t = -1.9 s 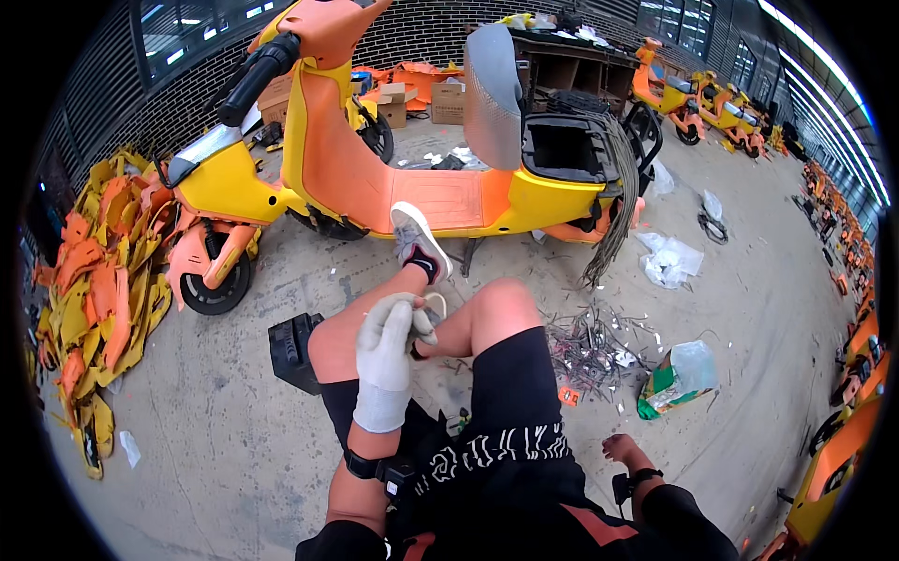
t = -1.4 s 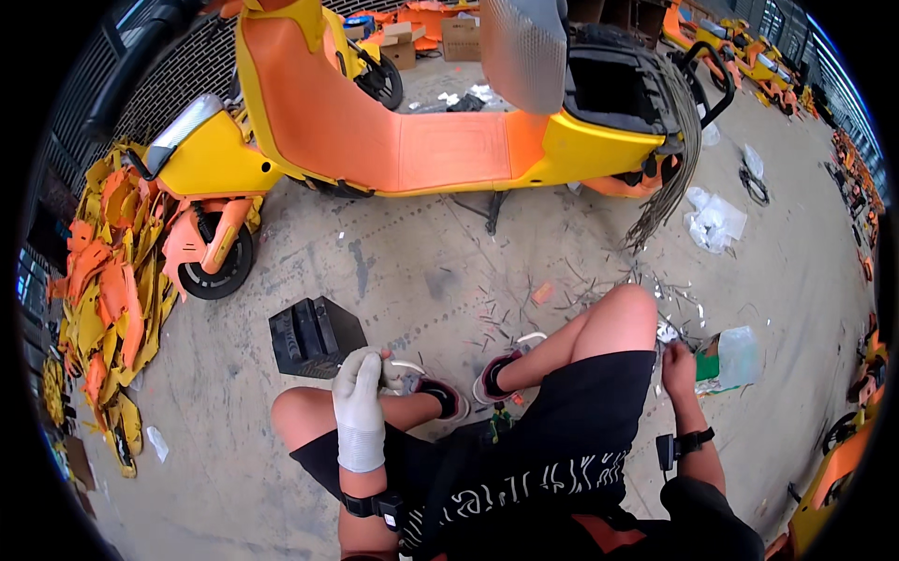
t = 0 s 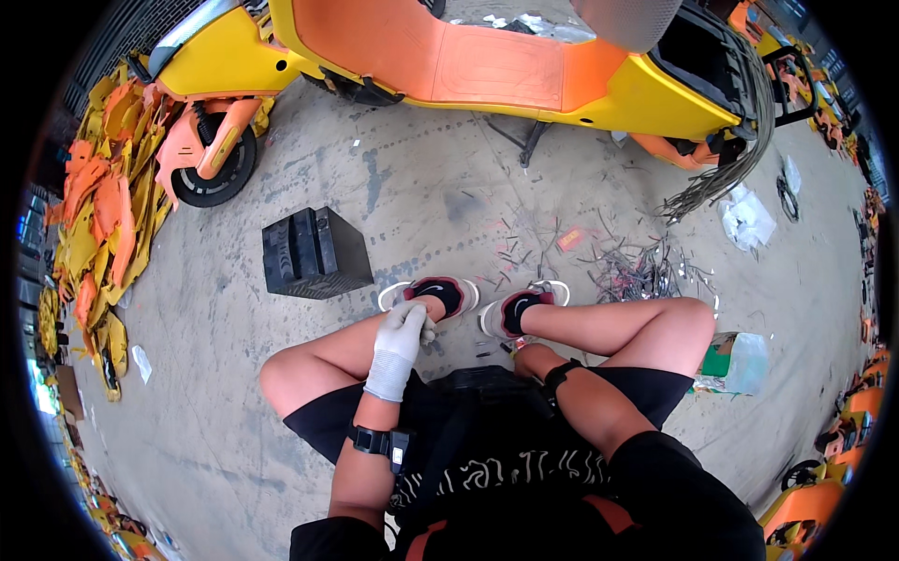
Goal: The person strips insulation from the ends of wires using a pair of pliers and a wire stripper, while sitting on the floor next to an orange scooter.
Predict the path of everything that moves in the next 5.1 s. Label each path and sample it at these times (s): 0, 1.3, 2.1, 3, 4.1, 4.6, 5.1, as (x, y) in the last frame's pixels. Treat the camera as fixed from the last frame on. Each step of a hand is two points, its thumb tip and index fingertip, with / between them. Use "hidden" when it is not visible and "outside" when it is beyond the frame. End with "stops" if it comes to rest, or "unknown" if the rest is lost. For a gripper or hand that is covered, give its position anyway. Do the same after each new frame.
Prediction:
green and yellow pliers: (511, 351) (667, 190) (675, 219) (631, 231) (544, 332) stops
short wire with teal connector: hidden hidden hidden (524, 289) (507, 298) (512, 306) (514, 304)
left hand: (418, 304)/(429, 310) (455, 320)/(458, 326) (469, 365)/(463, 355) (518, 299)/(516, 282) (497, 302)/(502, 295) (506, 314)/(511, 305) (511, 313)/(512, 305)
right hand: (520, 374)/(523, 368) (657, 209)/(640, 210) (663, 214)/(646, 210) (623, 280)/(608, 261) (589, 375)/(561, 377) (597, 377)/(573, 381) (597, 378)/(575, 383)

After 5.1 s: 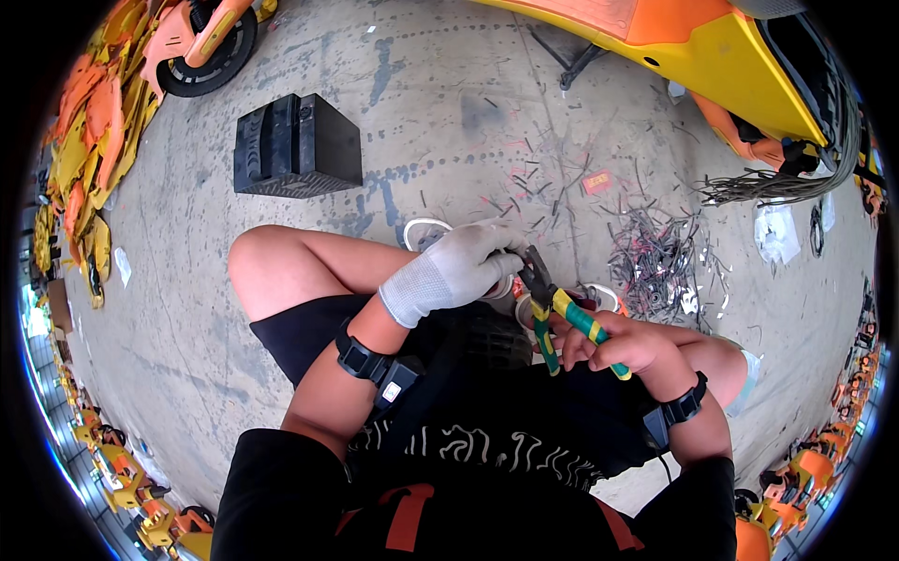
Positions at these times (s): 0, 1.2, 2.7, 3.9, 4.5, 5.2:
green and yellow pliers: (552, 306) (556, 259) (556, 268) (543, 281) (525, 291) (524, 285)
left hand: (515, 263)/(518, 252) (578, 281)/(552, 258) (583, 301)/(550, 286) (576, 291)/(582, 299) (550, 296)/(558, 304) (545, 280)/(556, 296)
right hand: (598, 368)/(571, 366) (537, 322)/(566, 265) (541, 331)/(535, 302) (572, 339)/(510, 343) (538, 342)/(486, 362) (531, 332)/(491, 353)

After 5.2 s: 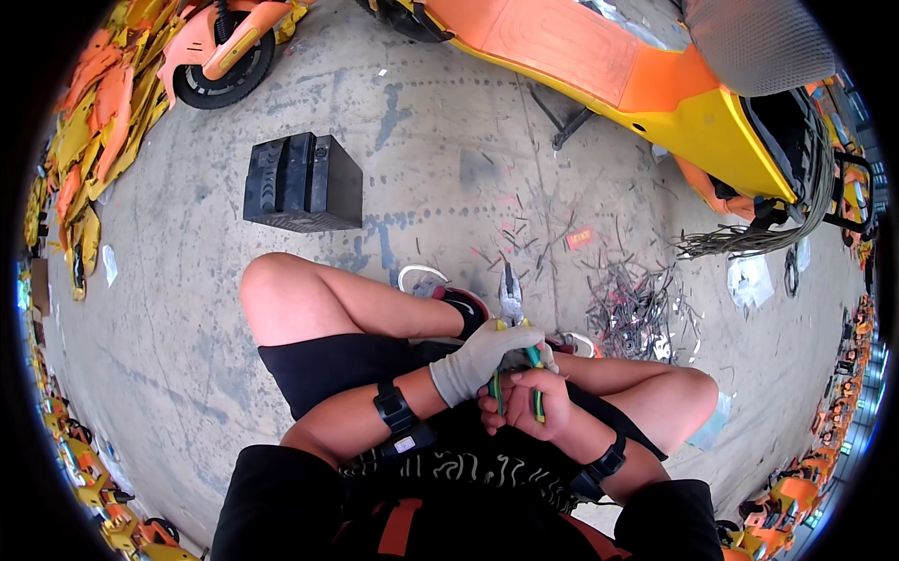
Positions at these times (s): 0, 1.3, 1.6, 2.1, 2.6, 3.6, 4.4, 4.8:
green and yellow pliers: (514, 334) (508, 339) (514, 335) (536, 321) (567, 308) (548, 320) (553, 302) (543, 320)
short wire with teal connector: hidden (482, 263) (480, 269) (499, 297) (524, 350) (521, 350) (527, 336) (498, 276)
left hand: (533, 330)/(541, 344) (458, 244)/(475, 253) (452, 244)/(476, 256) (488, 268)/(496, 287) (532, 323)/(530, 334) (525, 325)/(531, 351) (522, 319)/(528, 331) (486, 276)/(497, 267)
right hand: (519, 375)/(482, 393) (520, 409)/(483, 350) (526, 405)/(487, 346) (521, 381)/(515, 336) (527, 358)/(547, 317) (522, 357)/(540, 319) (530, 345)/(532, 318) (537, 378)/(530, 332)

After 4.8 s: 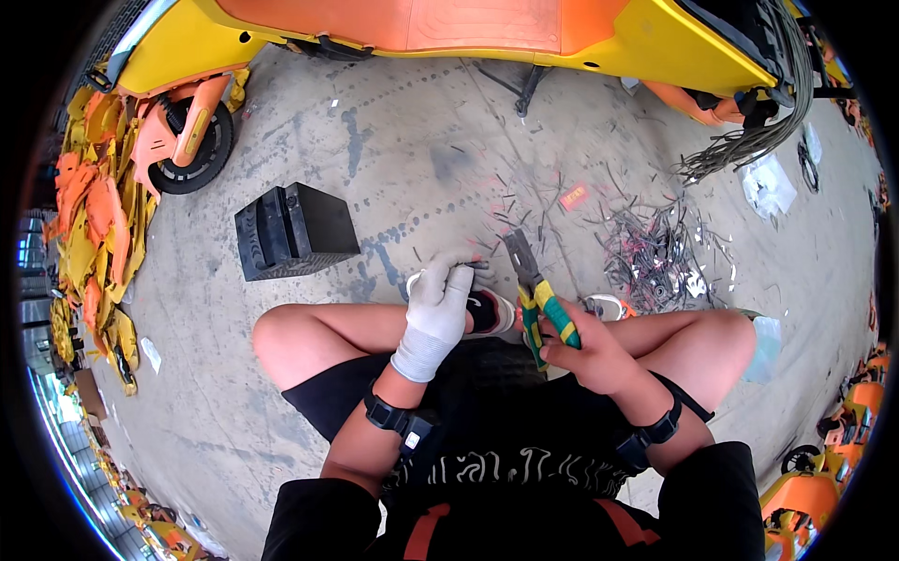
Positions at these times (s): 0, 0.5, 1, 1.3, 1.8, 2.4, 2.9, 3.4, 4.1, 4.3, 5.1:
green and yellow pliers: (537, 296) (517, 320) (516, 321) (517, 322) (522, 323) (524, 326) (531, 321) stops
short wire with teal connector: (476, 265) (470, 259) (471, 262) (473, 261) (476, 260) (478, 264) (484, 261) (485, 266) (482, 284) (480, 291) (479, 271)
left hand: (464, 269)/(473, 257) (451, 265)/(458, 251) (456, 267)/(467, 254) (459, 270)/(466, 254) (461, 271)/(470, 255) (467, 273)/(472, 259) (471, 275)/(475, 258) (481, 282)/(481, 275) (462, 283)/(468, 319) (461, 287)/(462, 328) (470, 283)/(475, 269)
right hand: (545, 357)/(527, 311) (540, 379)/(506, 324) (541, 379)/(504, 328) (541, 373)/(505, 332) (541, 371)/(508, 337) (540, 372)/(511, 347) (538, 364)/(519, 344) (541, 364)/(518, 330) (555, 352)/(529, 302) (557, 346)/(531, 299) (548, 374)/(518, 326)

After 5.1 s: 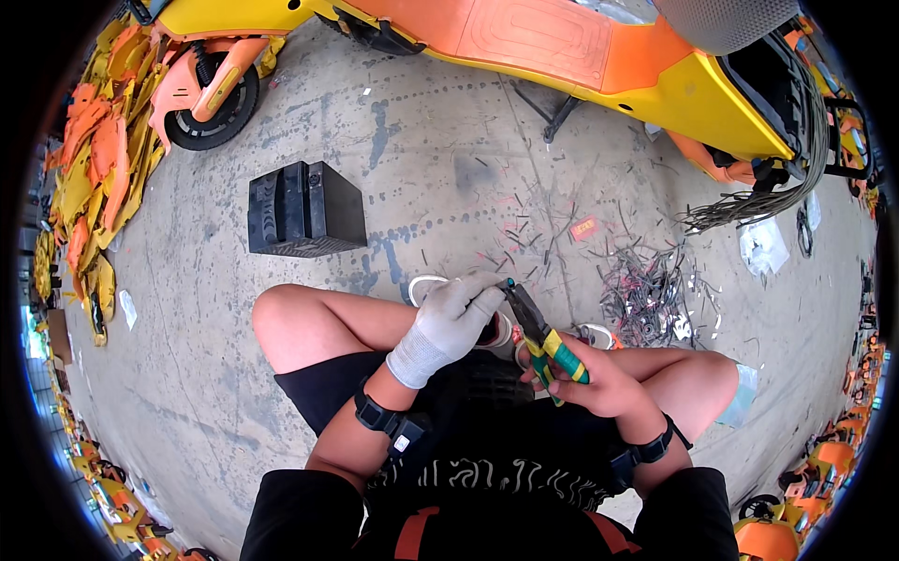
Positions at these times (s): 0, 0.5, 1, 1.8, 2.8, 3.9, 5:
short wire with teal connector: (504, 283) (503, 284) (505, 284) (510, 301) (504, 280) stops
left hand: (495, 293)/(500, 280) (498, 291)/(494, 284) (500, 294)/(495, 285) (494, 299)/(487, 333) (502, 295)/(497, 282) (500, 289)/(497, 276) (501, 293)/(512, 312)
right hand: (552, 390)/(530, 341) (552, 388)/(533, 343) (552, 381)/(537, 341) (565, 366)/(550, 316) (548, 380)/(538, 326) (549, 372)/(540, 325) (557, 369)/(543, 317)

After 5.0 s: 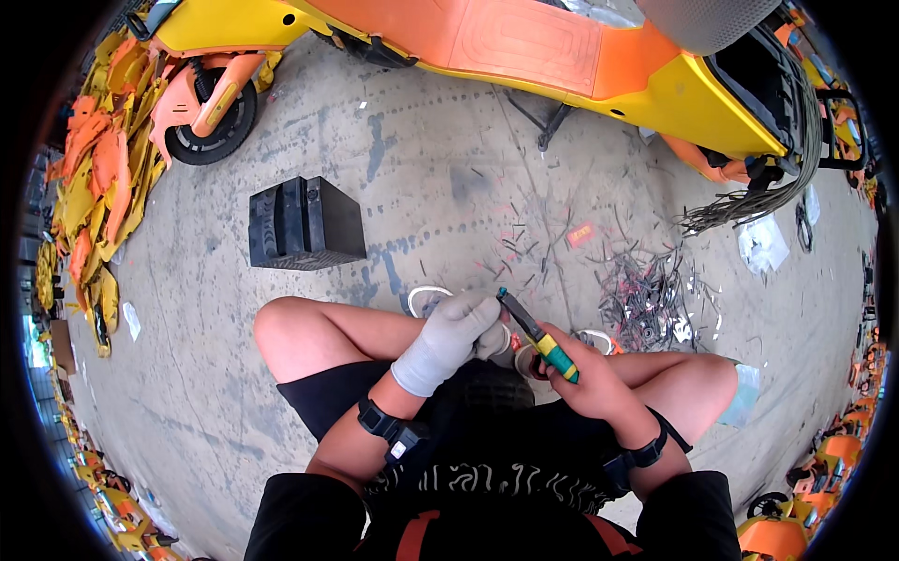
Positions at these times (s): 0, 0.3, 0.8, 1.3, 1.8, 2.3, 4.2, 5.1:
green and yellow pliers: (542, 341) (541, 336) (538, 339) (543, 346) (546, 338) (539, 339) (532, 348) (537, 362)
left hand: (494, 302)/(506, 320) (485, 293)/(488, 282) (487, 296)/(491, 285) (487, 298)/(493, 289) (488, 295)/(494, 285) (480, 290)/(484, 277) (486, 307)/(487, 299) (470, 301)/(490, 299)
right hand: (553, 375)/(538, 324) (545, 379)/(536, 320) (549, 379)/(536, 324) (555, 383)/(537, 331) (550, 381)/(539, 323) (545, 386)/(536, 326) (544, 387)/(530, 338) (557, 392)/(527, 360)

